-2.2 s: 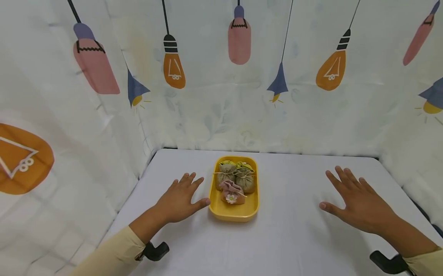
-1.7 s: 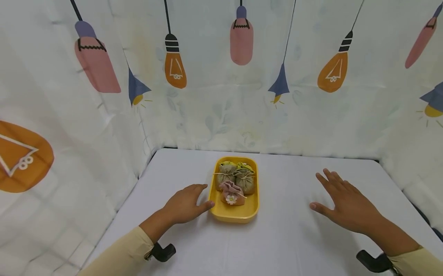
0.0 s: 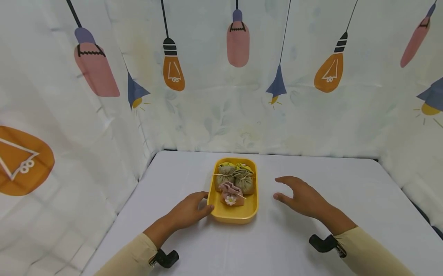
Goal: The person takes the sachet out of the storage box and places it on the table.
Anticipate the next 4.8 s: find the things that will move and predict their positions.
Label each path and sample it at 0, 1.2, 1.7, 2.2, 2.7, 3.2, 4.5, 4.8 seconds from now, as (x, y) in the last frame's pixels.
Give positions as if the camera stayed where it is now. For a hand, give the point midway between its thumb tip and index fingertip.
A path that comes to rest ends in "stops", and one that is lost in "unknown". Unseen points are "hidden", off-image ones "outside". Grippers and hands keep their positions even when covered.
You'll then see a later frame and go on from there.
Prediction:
pink sachet with white flower: (232, 195) (232, 195) (232, 195) (232, 195) (231, 196) (234, 197) (263, 180) (275, 179)
right hand: (269, 190) (247, 191) (239, 192) (232, 195) (229, 196) (231, 191) (259, 172) (272, 171)

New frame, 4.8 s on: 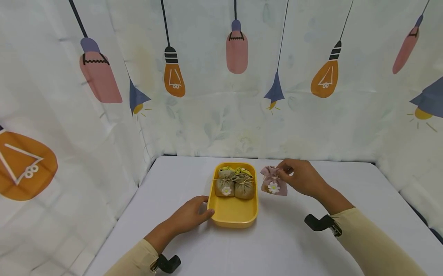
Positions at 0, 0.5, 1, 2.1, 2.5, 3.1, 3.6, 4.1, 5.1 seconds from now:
pink sachet with white flower: (274, 182) (289, 182) (304, 184) (321, 186) (321, 193) stops
right hand: (271, 175) (289, 173) (306, 174) (325, 176) (321, 176) (304, 177) (288, 178) (273, 179) (253, 181)

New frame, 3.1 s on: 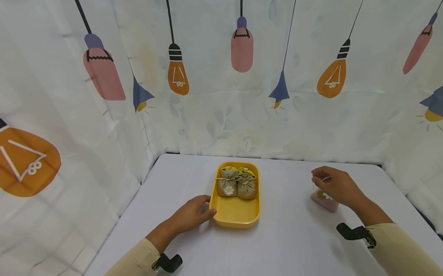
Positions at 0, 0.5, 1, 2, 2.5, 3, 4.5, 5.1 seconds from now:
olive burlap drawstring sachet: (246, 188) (246, 188) (246, 188) (246, 188) (246, 188) (246, 188) (247, 187) (253, 177)
right hand: (308, 178) (291, 179) (276, 180) (256, 181) (250, 182) (246, 182) (245, 180) (254, 169)

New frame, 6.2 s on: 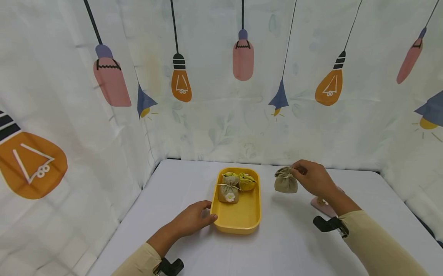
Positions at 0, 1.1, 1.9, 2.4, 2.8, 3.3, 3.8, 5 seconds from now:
olive burlap drawstring sachet: (286, 182) (302, 184) (301, 187) (299, 194) stops
right hand: (287, 172) (303, 172) (304, 173) (298, 172) (286, 172) (273, 175) (262, 179) (244, 182)

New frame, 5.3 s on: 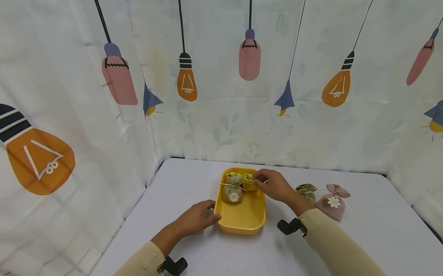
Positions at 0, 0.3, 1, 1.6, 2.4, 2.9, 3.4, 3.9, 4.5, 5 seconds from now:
beige sachet with white flower: (233, 191) (233, 191) (233, 191) (233, 191) (233, 191) (233, 192) (240, 192) (245, 189) (250, 183) (258, 180)
right hand: (246, 182) (244, 182) (240, 184) (238, 183) (234, 184) (233, 186) (236, 183) (241, 179) (248, 172) (258, 167)

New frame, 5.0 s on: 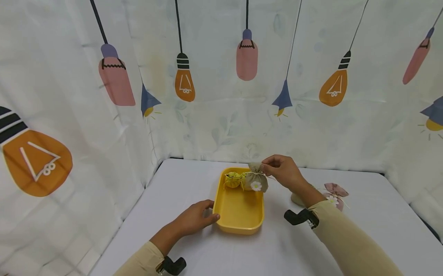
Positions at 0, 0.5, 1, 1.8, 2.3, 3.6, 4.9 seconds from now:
beige sachet with white flower: (256, 179) (265, 177) (275, 176) (279, 178) (282, 192) stops
right hand: (256, 167) (265, 164) (275, 164) (280, 166) (282, 167) (263, 174) (254, 182)

